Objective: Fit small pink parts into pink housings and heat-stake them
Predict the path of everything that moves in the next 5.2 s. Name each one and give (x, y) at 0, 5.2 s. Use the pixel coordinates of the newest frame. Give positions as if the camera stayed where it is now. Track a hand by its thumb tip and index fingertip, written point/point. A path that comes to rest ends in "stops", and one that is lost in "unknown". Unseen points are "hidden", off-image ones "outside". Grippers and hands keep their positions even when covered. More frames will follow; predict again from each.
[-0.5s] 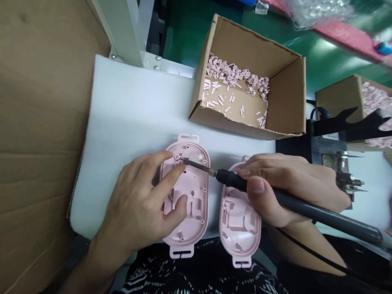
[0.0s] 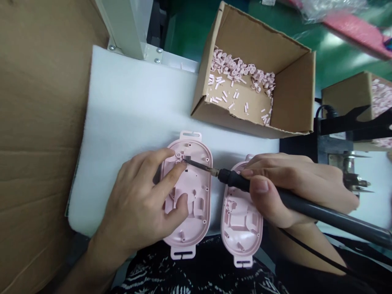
soldering iron: (291, 200) (361, 150)

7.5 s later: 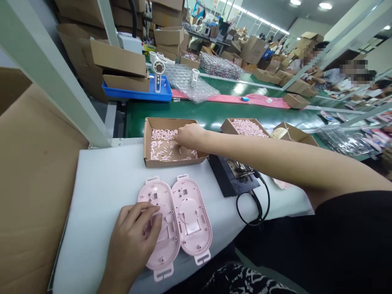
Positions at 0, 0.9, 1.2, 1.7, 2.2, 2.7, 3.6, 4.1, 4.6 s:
small pink plastic part: hidden hidden (180, 182) (180, 196) (185, 191) (183, 193) (178, 197) stops
small pink plastic part: hidden hidden hidden hidden hidden hidden (165, 140) (154, 200) (150, 199)
left hand: (157, 215)/(160, 211) (158, 216)/(160, 212) (160, 218)/(162, 211) (181, 212)/(181, 203) (184, 209)/(186, 196) (182, 207)/(186, 194) (142, 228)/(147, 220) (146, 222)/(150, 208) (150, 220)/(152, 205)
right hand: (179, 145)/(183, 143) (185, 148)/(182, 147) (181, 176)/(178, 179) (183, 192)/(181, 194) (189, 186)/(180, 181) (199, 178)/(190, 167) (168, 142)/(170, 143) (158, 201)/(160, 200) (153, 200)/(151, 197)

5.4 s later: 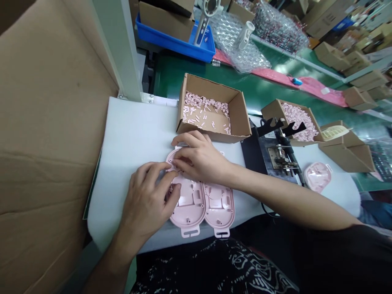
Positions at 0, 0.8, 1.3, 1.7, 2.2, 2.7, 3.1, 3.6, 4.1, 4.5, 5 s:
soldering iron: (285, 145) (285, 145) (285, 145) (282, 148) (334, 144) (281, 175) (243, 197) (243, 200) (244, 199) (254, 195) (253, 199)
pink oval housing: (186, 191) (187, 193) (182, 188) (180, 204) stops
small pink plastic part: (175, 164) hidden hidden hidden hidden (176, 175) stops
left hand: (175, 183)/(177, 176) (178, 183)/(180, 168) (173, 183)/(177, 167) (170, 193)/(175, 176) (171, 197)/(174, 178) (170, 200)/(178, 180) (170, 202)/(179, 180) (173, 200)/(178, 180) (172, 201)/(178, 181) stops
right hand: (175, 160)/(179, 163) (180, 156)/(168, 157) (219, 137)/(207, 134) (297, 131)/(287, 123) (357, 150)/(347, 140) unknown

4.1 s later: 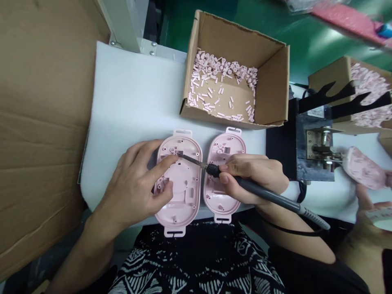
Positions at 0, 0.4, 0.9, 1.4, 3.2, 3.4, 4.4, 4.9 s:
soldering iron: (251, 186) (266, 184) (263, 187) (263, 184) (288, 194) (283, 193) (276, 170) (306, 189)
pink oval housing: (178, 183) (179, 183) (179, 183) (179, 183) (148, 153) stops
pink oval housing: (225, 175) (225, 175) (225, 175) (225, 175) (230, 188) (228, 197) (225, 182) (233, 191)
left hand: (167, 178)/(175, 157) (166, 178)/(175, 158) (166, 180)/(176, 158) (166, 180)/(174, 158) (217, 204)/(223, 184) (222, 198)/(218, 170) (214, 181)/(227, 164) (222, 188)/(231, 166)
right hand: (219, 174)/(222, 178) (229, 169)/(236, 169) (223, 168)/(228, 182) (220, 165)/(228, 177) (323, 208)/(326, 209) (298, 192)/(308, 194) (307, 174)/(308, 184) (297, 174)/(310, 185)

